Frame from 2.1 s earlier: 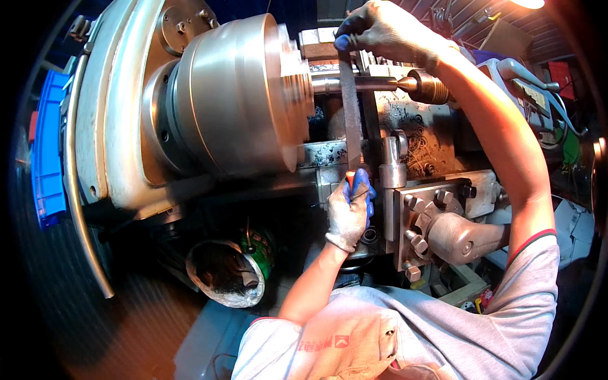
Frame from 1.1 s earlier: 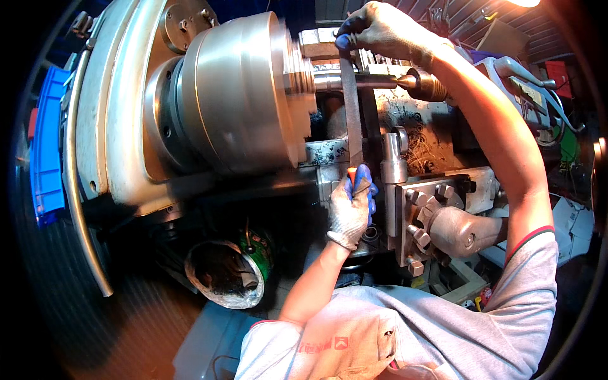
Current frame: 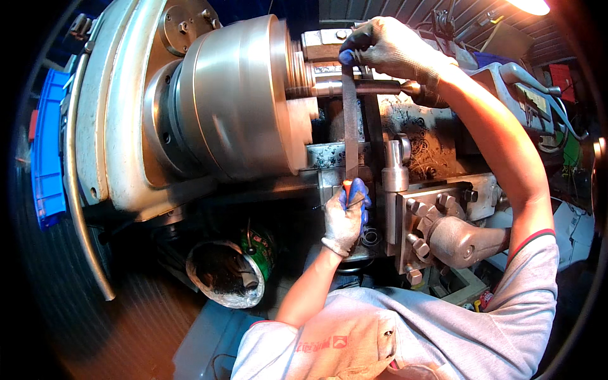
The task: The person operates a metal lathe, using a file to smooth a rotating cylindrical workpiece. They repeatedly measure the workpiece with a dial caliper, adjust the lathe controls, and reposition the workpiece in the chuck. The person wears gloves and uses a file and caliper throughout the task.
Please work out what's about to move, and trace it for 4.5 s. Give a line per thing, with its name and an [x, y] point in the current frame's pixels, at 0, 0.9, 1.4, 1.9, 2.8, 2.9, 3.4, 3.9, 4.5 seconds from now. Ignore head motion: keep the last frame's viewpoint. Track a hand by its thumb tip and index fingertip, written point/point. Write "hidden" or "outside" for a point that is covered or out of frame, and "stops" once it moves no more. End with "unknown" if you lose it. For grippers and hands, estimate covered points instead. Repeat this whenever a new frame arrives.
flat file with orange handle: [351, 135] [358, 125] [344, 124] [359, 125] [354, 124] [355, 127] [336, 119] [355, 126] [338, 100]
left hand: [362, 191]/[364, 192] [370, 183]/[372, 181] [361, 184]/[361, 181] [370, 183]/[370, 182] [366, 182]/[368, 181] [366, 183]/[368, 182] [355, 175]/[356, 173] [369, 185]/[369, 178] [359, 155]/[363, 161]
right hand: [345, 58]/[348, 49] [343, 47]/[349, 41] [332, 45]/[335, 45] [354, 43]/[358, 36] [348, 39]/[352, 35] [345, 46]/[349, 39] [322, 41]/[324, 37] [349, 43]/[353, 38] [334, 21]/[337, 19]

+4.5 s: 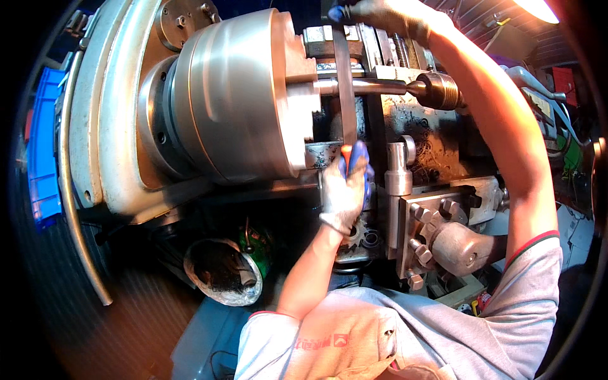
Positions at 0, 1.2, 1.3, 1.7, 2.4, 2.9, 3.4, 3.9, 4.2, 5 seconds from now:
flat file with orange handle: [347, 97] [365, 108] [364, 123] [348, 120] [448, 208] [440, 283] [429, 330] [378, 362] [360, 371] hidden
thin spindle control lever: hidden hidden hidden hidden [251, 217] [251, 217] [243, 216] [237, 192] [243, 196] [250, 217]
left hand: [365, 154]/[369, 161] [374, 172]/[376, 167] [371, 185]/[372, 180] [364, 180]/[366, 182] [371, 276]/[372, 265] [383, 342]/[384, 333] [251, 217]/[239, 211] [251, 196]/[250, 199] [270, 204]/[266, 204] [264, 227]/[254, 220]
right hand: [347, 15]/[350, 13] [366, 17]/[368, 16] [365, 36]/[365, 34] [339, 39]/[343, 37] [437, 108]/[411, 93] [411, 361]/[413, 325] [410, 335]/[408, 326] [359, 347]/[360, 345] [350, 370]/[350, 371] [387, 358]/[389, 359]

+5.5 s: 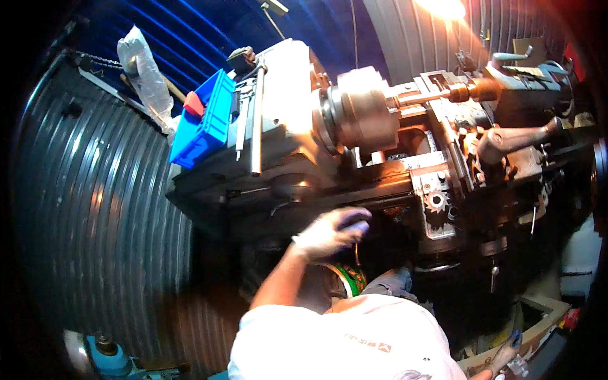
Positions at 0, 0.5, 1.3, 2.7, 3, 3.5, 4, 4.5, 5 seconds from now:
steel dial caliper: [243, 112] [243, 97] [268, 160] [300, 121] [344, 125] [356, 116] [370, 102] [358, 70] [345, 73]
round steel lathe chuck: [365, 109] [365, 109] [365, 109] [365, 109] [365, 109] [365, 109] [365, 109] [365, 109] [352, 122]
left hand: [362, 225]/[363, 213] [243, 112]/[235, 109] [290, 123]/[286, 109] [305, 138]/[311, 134] [365, 142]/[368, 133] [359, 103]/[393, 96] [373, 90]/[394, 88] [368, 64]/[386, 58] [356, 71]/[372, 55]
right hand: [517, 338]/[518, 335] [525, 292]/[528, 286] [524, 231]/[525, 209] [397, 122]/[405, 105] [395, 149]/[380, 148] [414, 123]/[398, 130] [396, 124]/[408, 115] [397, 148]/[406, 144] [366, 156]/[370, 169]

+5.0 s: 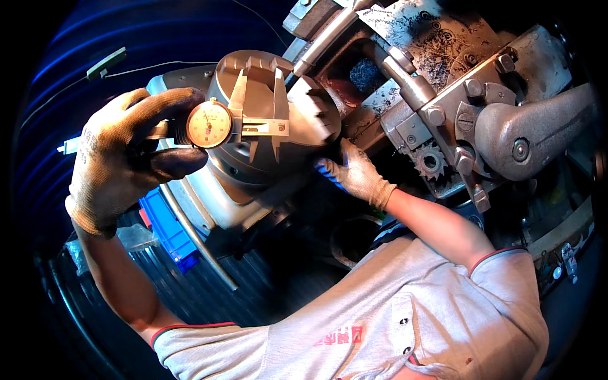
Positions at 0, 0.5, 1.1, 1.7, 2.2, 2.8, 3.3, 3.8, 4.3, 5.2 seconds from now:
steel dial caliper: [198, 126] [192, 160] [205, 140] [261, 86] [270, 76] [268, 81] [272, 75] stops
left hand: [192, 164]/[186, 98] [193, 188]/[177, 130] [203, 166]/[193, 115] [239, 105]/[254, 64] [245, 84]/[262, 62] [249, 85]/[265, 62] [251, 84]/[268, 57] stops
right hand: [314, 165]/[333, 153] [325, 154]/[325, 119] [333, 151]/[335, 127] [339, 122]/[344, 100] [319, 107]/[323, 89] [320, 110]/[319, 92] [319, 101]/[316, 89] stops

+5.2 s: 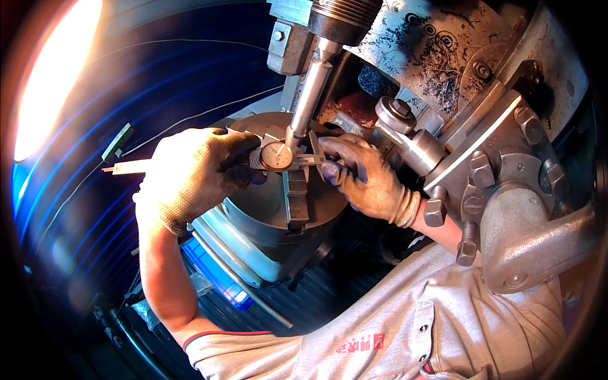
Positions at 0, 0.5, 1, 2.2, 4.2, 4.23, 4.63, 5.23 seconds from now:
steel dial caliper: [265, 158] [264, 160] [143, 262] hidden hidden hidden hidden hidden
left hand: [244, 177]/[249, 142] [244, 179]/[249, 141] [162, 286]/[145, 266] [188, 251]/[181, 247] outside outside [192, 27]/[183, 47] unknown
right hand: [322, 163]/[319, 149] [324, 171]/[320, 151] [332, 271]/[311, 249] [452, 331]/[448, 313] unknown

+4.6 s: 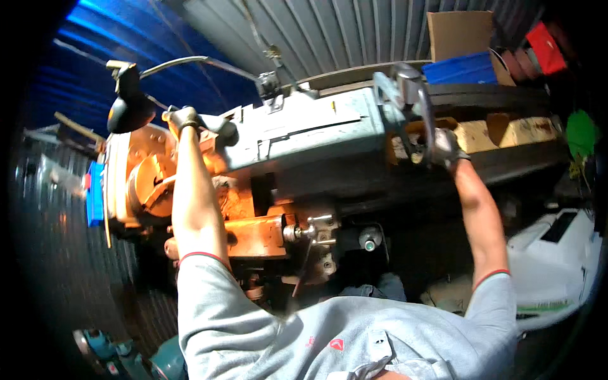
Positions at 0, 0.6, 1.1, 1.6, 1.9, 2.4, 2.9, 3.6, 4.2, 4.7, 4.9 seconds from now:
tailstock handwheel: [416, 114] [417, 116] [422, 105] [410, 114] [408, 109] [414, 106] [419, 103] [412, 105] [424, 97] [424, 99] [448, 101]
left hand: [178, 114]/[170, 115] [433, 74]/[402, 47] [442, 80]/[418, 63] [406, 92]/[370, 63] [267, 153]/[250, 145] [315, 268]/[304, 249] [315, 310]/[309, 301] [315, 329]/[312, 324] [301, 332]/[299, 327] [267, 340]/[266, 336] [229, 331]/[229, 326]
right hand: [414, 142]/[415, 140] [404, 142]/[408, 145] [418, 110]/[418, 112] [414, 100]/[410, 94] [430, 111]/[426, 103] [418, 107]/[416, 99] [424, 78]/[420, 70] [419, 121]/[417, 111] [419, 70]/[420, 65] [425, 93]/[426, 82] [454, 108]/[456, 98]

